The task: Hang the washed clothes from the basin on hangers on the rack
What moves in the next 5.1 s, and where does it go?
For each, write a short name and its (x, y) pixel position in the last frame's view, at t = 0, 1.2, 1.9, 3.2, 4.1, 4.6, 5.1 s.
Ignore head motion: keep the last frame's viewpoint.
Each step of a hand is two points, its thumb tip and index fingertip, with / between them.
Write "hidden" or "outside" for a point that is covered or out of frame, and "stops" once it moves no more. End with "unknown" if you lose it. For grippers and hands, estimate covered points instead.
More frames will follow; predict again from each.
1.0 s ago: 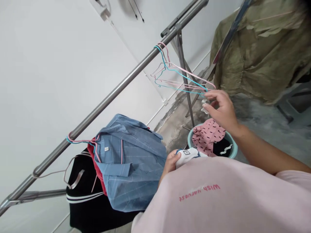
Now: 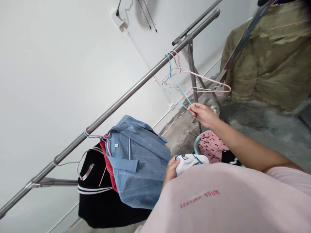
white top with blue trim: hidden (178, 158) (180, 156) (179, 154) (182, 154) (188, 153) (197, 153)
turquoise hanger: (180, 92) (201, 140) (193, 143) (202, 139) (196, 145) (195, 149) (203, 143)
right hand: (189, 108)/(190, 110) (210, 143)/(207, 138) (202, 140)/(198, 141) (213, 140)/(207, 137) (201, 146)/(198, 147) (204, 148)/(202, 152) (202, 142)/(200, 144)

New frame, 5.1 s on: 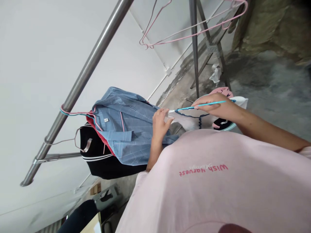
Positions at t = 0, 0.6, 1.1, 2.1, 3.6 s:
white top with blue trim: (190, 118) (179, 119) (181, 119) (192, 119) (141, 112)
turquoise hanger: (197, 107) (166, 102) (166, 104) (162, 100) (107, 108)
pink sweater with black dashes: (221, 93) (221, 93) (221, 93) (221, 93) (213, 106)
left hand: (175, 117)/(170, 109) (144, 116)/(145, 116) (145, 118)/(146, 119) (152, 113)/(143, 108) (166, 122)/(177, 125)
right hand: (195, 107)/(193, 109) (207, 98)/(203, 100) (210, 92)/(210, 97) (225, 121)/(219, 120) (224, 102)/(228, 103)

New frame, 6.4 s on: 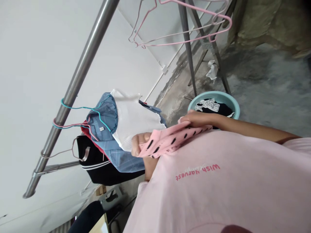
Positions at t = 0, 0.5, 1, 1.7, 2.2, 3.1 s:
pink sweater with black dashes: (173, 138) (176, 123) (198, 122) (200, 137) (193, 139) (184, 129)
pale pink hanger: (175, 19) (175, 19) (175, 19) (175, 19) (157, 7) (200, 84)
left hand: (137, 145)/(144, 145) (137, 143)/(134, 138) (170, 148)/(176, 132) (182, 149)/(187, 145) (180, 147)/(188, 142) (176, 139)/(163, 141)
right hand: (187, 125)/(188, 127) (204, 93)/(206, 91) (213, 88)/(210, 83) (204, 17)/outside (182, 26)/(185, 22) (207, 80)/(201, 82)

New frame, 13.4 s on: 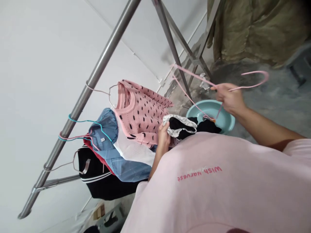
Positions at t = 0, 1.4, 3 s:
black top with white lace: (187, 127) (198, 120) (200, 124)
left hand: (171, 122)/(170, 120) (174, 123)/(167, 113) (176, 124)/(180, 123)

